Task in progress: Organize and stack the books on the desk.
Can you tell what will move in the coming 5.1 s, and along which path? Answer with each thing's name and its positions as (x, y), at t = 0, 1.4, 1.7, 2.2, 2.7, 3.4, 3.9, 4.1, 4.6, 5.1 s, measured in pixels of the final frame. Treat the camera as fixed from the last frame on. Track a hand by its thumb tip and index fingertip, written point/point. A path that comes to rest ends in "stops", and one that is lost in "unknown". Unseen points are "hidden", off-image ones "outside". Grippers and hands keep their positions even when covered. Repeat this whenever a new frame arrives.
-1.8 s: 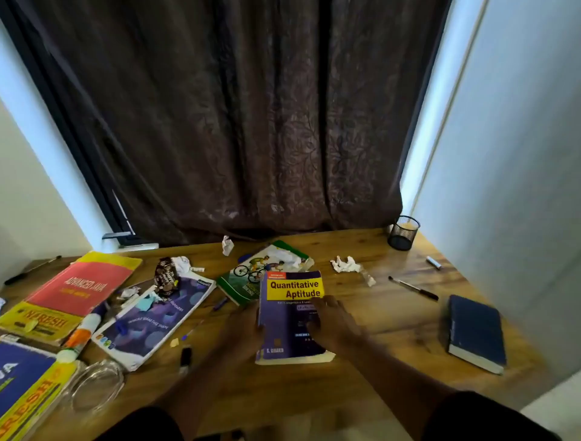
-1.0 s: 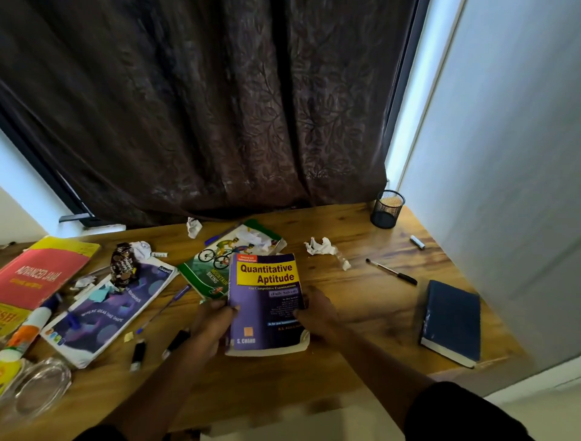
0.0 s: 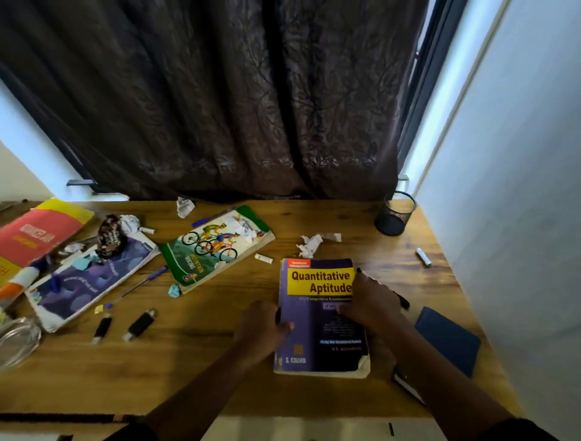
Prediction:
purple Quantitative Aptitude book: (320, 316) (205, 280) stops
green Mountain Biking notebook: (216, 246) (219, 246) (219, 243) (212, 223) (192, 236) (227, 320) (222, 302) stops
left hand: (296, 321)/(287, 317) (196, 255)/(185, 232) (199, 227)/(191, 223) (190, 199)/(185, 197) (160, 227)/(155, 229) (196, 318)/(191, 323) (169, 309)/(169, 311) (106, 305)/(104, 309) (37, 288)/(46, 279) (76, 269)/(73, 251)
right hand: (339, 304)/(351, 284) (228, 284)/(232, 270) (216, 278)/(229, 256) (223, 260)/(226, 253) (213, 252)/(216, 250) (256, 306)/(263, 287) (233, 282)/(238, 269) (174, 278)/(185, 266) (106, 289)/(98, 278) (120, 271)/(112, 265)

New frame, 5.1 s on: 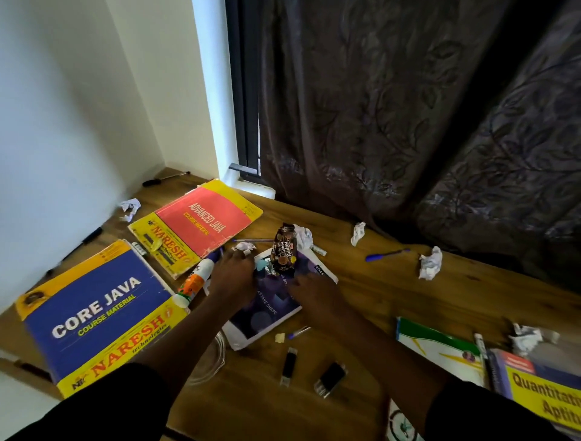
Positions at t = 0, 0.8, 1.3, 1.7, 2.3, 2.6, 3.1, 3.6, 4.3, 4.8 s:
purple Classmate notebook with white border: (270, 296) (276, 296) (276, 295) (273, 288) (274, 268) (273, 260) (276, 247) (288, 249) (344, 282) (428, 377)
left hand: (255, 278)/(251, 254) (256, 275)/(252, 262) (261, 268)/(266, 252) (256, 261)/(262, 254) (263, 244)/(270, 238) (262, 233)/(264, 228) (255, 220)/(256, 216) (255, 228)/(255, 227) (311, 260)/(312, 256) (392, 347)/(387, 341)
right hand: (302, 296)/(291, 284) (311, 305)/(300, 294) (309, 314)/(299, 298) (311, 308)/(305, 299) (313, 296)/(311, 298) (311, 292)/(309, 294) (294, 263)/(290, 263) (302, 269)/(308, 253) (365, 288)/(364, 276) (447, 367)/(453, 367)

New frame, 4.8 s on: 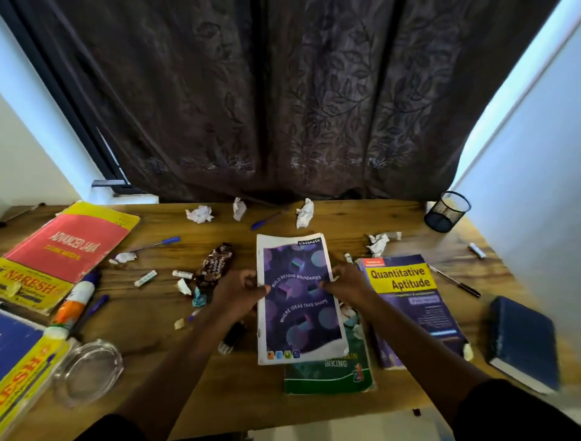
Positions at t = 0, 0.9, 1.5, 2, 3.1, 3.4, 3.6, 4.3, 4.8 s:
purple Classmate notebook with white border: (299, 297) (327, 325) (299, 272) stops
blue and yellow Core Java book: (16, 364) (16, 364) (16, 364) outside outside outside outside (61, 232) (64, 233)
red and yellow Advanced Java book: (62, 252) (62, 252) (62, 252) (62, 252) (62, 252) (62, 252) (62, 252) (62, 252) (27, 284)
left hand: (271, 287)/(266, 284) (294, 306)/(291, 310) (89, 359)/(85, 355) outside outside outside outside outside outside
right hand: (319, 285)/(324, 283) (351, 303)/(349, 292) (195, 312)/(194, 302) (27, 367)/(8, 358) (6, 335)/(29, 322) outside (3, 297)/(3, 285) (80, 240)/(96, 228) (76, 244)/(90, 234)

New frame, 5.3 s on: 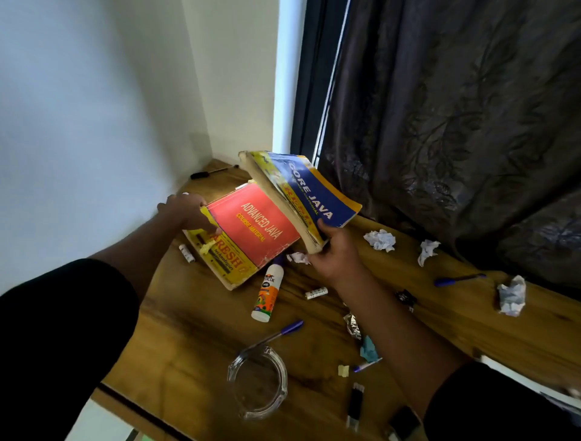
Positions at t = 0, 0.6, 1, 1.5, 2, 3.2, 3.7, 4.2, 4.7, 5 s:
blue and yellow Core Java book: (300, 195) (296, 197) (316, 198) (404, 207) outside outside outside outside outside outside
red and yellow Advanced Java book: (251, 229) (248, 230) (243, 207) (332, 174) (516, 281) outside outside outside outside outside
left hand: (222, 235)/(205, 218) (236, 185)/(227, 178) (231, 163)/(226, 151) (298, 199)/(296, 179) (488, 328)/(490, 299) outside outside outside outside outside
right hand: (314, 221)/(304, 217) (312, 223)/(308, 214) (328, 226)/(322, 216) (419, 241)/(418, 215) outside outside outside outside outside outside

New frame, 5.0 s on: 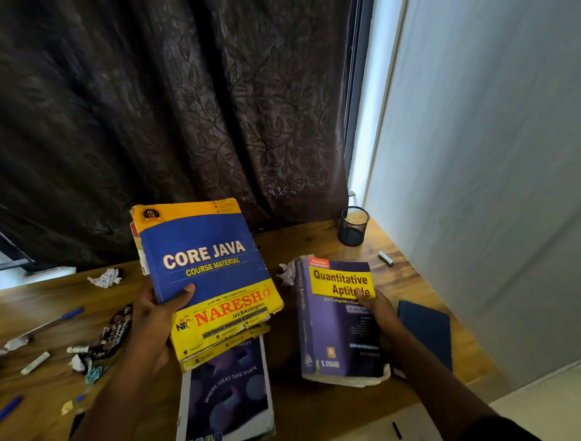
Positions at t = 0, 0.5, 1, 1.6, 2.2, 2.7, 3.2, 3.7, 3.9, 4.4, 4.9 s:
purple Quantitative Aptitude book: (342, 318) (360, 278) (337, 312) (311, 334) (327, 332) (336, 321) (333, 321) (333, 319) (337, 320) (369, 332) (369, 332)
blue and yellow Core Java book: (207, 273) (290, 290) (281, 334) (262, 351) (279, 347) (290, 330) (302, 334) stops
red and yellow Advanced Java book: (227, 344) (305, 365) (334, 394) (326, 408) (334, 405) (345, 392) stops
small dark blue hardcover book: (425, 335) (425, 335) (425, 335) (425, 335) (425, 335) (425, 335) (425, 335) (425, 335) (425, 335) (422, 340) (433, 345)
left hand: (194, 289)/(180, 269) (273, 303)/(262, 285) (296, 339)/(287, 323) (294, 341)/(275, 331) (306, 338)/(283, 327) (318, 320)/(290, 318) (313, 319)/(294, 325) (308, 321)/(288, 326) (310, 330)/(289, 322) (414, 342)/(402, 315) (435, 329)/(427, 327)
right hand: (353, 293)/(352, 293) (373, 254)/(365, 257) (342, 274)/(341, 276) (311, 300)/(321, 291) (317, 306)/(335, 289) (328, 297)/(348, 289) (324, 293)/(349, 285) (324, 292)/(352, 284) (334, 294)/(352, 285) (419, 325)/(443, 313) (432, 329)/(452, 343)

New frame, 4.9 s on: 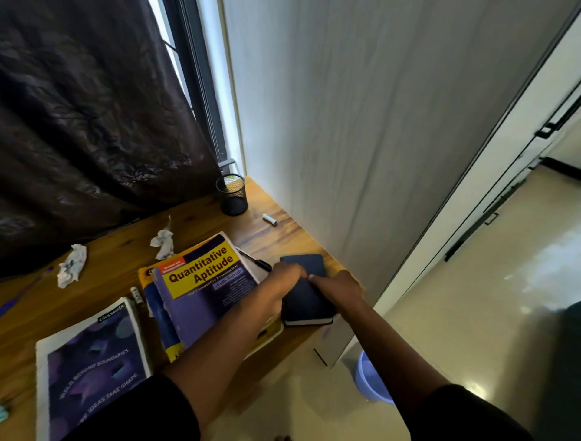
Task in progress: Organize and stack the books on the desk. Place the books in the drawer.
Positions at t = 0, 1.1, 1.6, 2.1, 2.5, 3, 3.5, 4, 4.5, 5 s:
purple Quantitative Aptitude book: (209, 291) (209, 291) (209, 291) (196, 338) (202, 333) (212, 336) (223, 335) stops
blue and yellow Core Java book: (161, 314) (161, 314) (161, 314) (143, 325) (159, 329) (168, 332) stops
red and yellow Advanced Java book: (145, 277) (145, 277) (145, 277) (229, 362) (236, 361) (235, 362) (248, 363) stops
small dark blue hardcover book: (306, 289) (184, 283) (186, 291) (194, 291) (198, 287) (206, 288) stops
left hand: (305, 275)/(300, 275) (217, 299)/(186, 276) (197, 311)/(170, 290) (193, 322)/(186, 327) (207, 331)/(193, 329) (180, 358)/(171, 350) outside outside outside outside/(194, 439)
right hand: (308, 274)/(324, 281) (199, 277)/(223, 260) (199, 284)/(220, 268) (210, 284)/(239, 280) (207, 280)/(243, 276) (216, 285)/(246, 270) (179, 404)/(177, 376) (245, 428)/(246, 425) (273, 387)/(270, 382) (273, 387)/(267, 382)

